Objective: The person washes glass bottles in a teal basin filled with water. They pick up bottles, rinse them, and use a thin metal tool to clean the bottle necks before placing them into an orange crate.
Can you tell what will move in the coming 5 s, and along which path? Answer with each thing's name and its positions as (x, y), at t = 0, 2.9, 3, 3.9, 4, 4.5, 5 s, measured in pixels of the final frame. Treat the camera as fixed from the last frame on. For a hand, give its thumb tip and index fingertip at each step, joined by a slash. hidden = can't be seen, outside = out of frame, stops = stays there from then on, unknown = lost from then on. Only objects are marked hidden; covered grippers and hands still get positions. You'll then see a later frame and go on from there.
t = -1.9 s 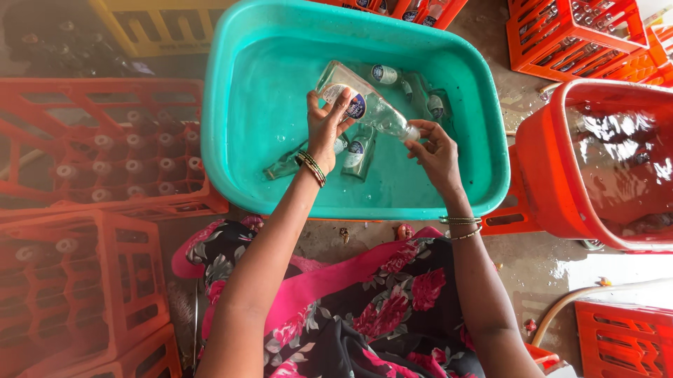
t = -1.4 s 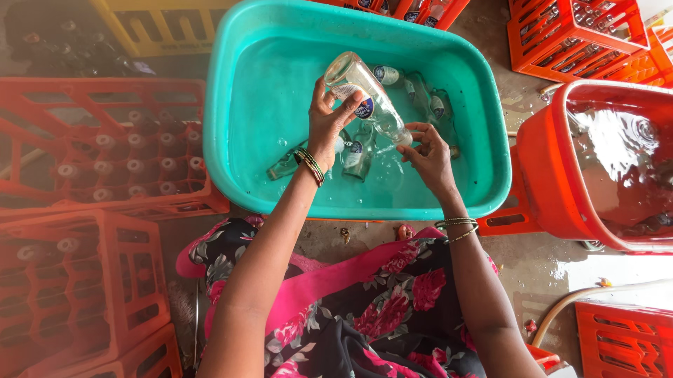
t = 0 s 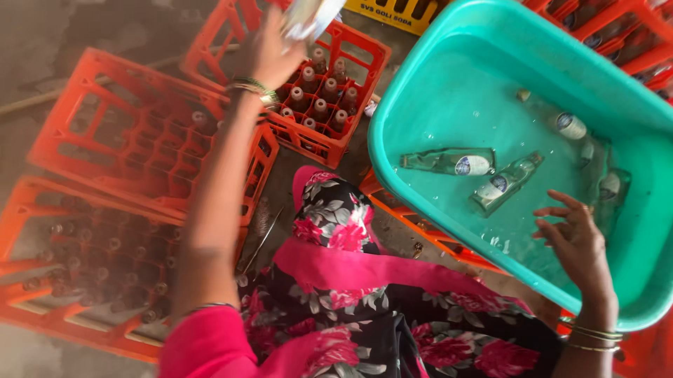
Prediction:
glass soda bottle with gold-sealed neck: (589, 160) (394, 92) (389, 95) (421, 125) (440, 141) (500, 127) (513, 152)
left hand: (298, 44)/(287, 28) (435, 132)/(420, 80) (433, 131)/(408, 77) (486, 172)/(494, 116) (499, 170)/(505, 119) (561, 147)/(538, 114) (584, 160)/(571, 149)

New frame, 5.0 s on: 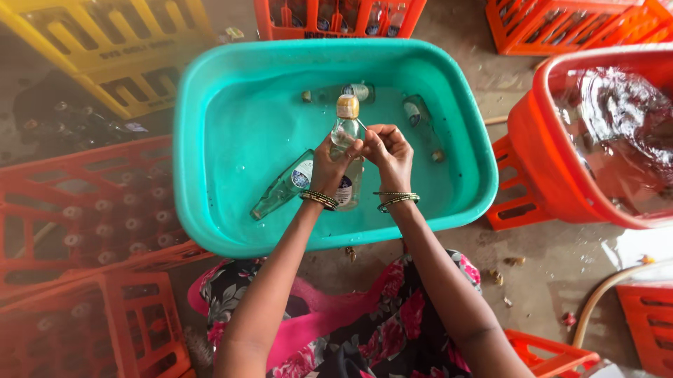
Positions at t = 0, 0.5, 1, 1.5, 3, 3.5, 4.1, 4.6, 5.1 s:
glass soda bottle with gold-sealed neck: (345, 147) (347, 158) (349, 160) (354, 161) (338, 156) (341, 152) (341, 151) (341, 150) (348, 155)
thin metal tool with blue handle: (364, 127) (366, 143) (357, 148) hidden (367, 138) (372, 140) (372, 142) (387, 132) (399, 147)
left hand: (361, 144)/(354, 137) (347, 145)/(356, 144) (354, 152)/(355, 151) (362, 156)/(351, 153) (356, 158)/(333, 131) (353, 158)/(338, 138) (352, 157)/(336, 135) (354, 160)/(340, 131) (347, 162)/(343, 139)
right hand: (369, 136)/(369, 135) (369, 145)/(373, 153) (361, 152)/(368, 161) (382, 134)/(386, 142) (374, 145)/(376, 150) (381, 145)/(384, 152) (379, 147)/(385, 154) (390, 136)/(388, 134) (383, 147)/(392, 148)

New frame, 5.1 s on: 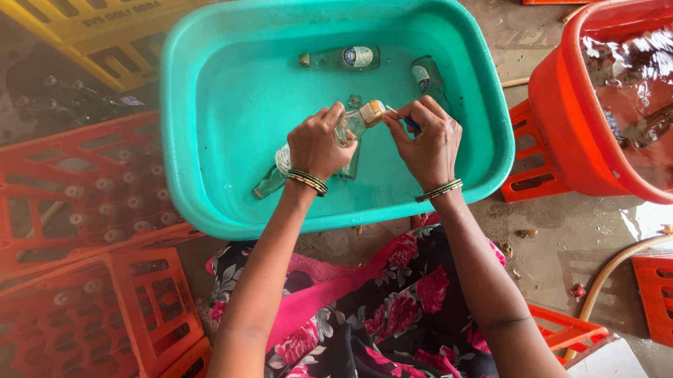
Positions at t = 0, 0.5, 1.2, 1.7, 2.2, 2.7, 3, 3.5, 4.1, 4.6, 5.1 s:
glass soda bottle with gold-sealed neck: (348, 127) (348, 125) (355, 121) (367, 128) (369, 125) (370, 125) (369, 125) (354, 116) (365, 139) (373, 136) (365, 132)
thin metal tool with blue handle: (402, 118) (400, 120) (399, 123) (390, 105) (391, 101) (393, 98) (397, 113) (409, 122) (430, 120) (425, 127) (425, 125)
left hand: (347, 134)/(342, 109) (352, 132)/(340, 110) (367, 130)/(347, 104) (372, 126)/(356, 115) (381, 122)/(357, 113) (382, 135)/(357, 114) (384, 138)/(356, 113) (369, 119)/(345, 102) (381, 150)/(367, 118) (383, 151)/(370, 118) (378, 143)/(361, 113)
right hand: (384, 118)/(394, 119) (363, 157)/(368, 150) (375, 118)/(385, 103) (380, 123)/(385, 108) (388, 129)/(376, 108) (390, 128)/(376, 107) (389, 134)/(380, 103) (379, 120)/(380, 121) (405, 123)/(411, 118) (401, 134)/(405, 121) (395, 125)/(399, 123)

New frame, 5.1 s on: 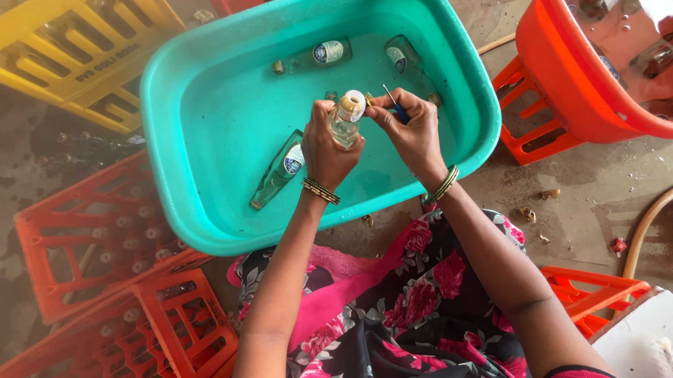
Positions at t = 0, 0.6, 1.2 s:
glass soda bottle with gold-sealed neck: (343, 125) (337, 129) (246, 145)
thin metal tool with blue handle: (396, 106) (409, 145) hidden
left hand: (359, 133)/(334, 108) (347, 140)/(330, 106) (263, 132)/(236, 124)
right hand: (366, 113)/(371, 110) (397, 161)/(397, 155) (476, 223)/(485, 200)

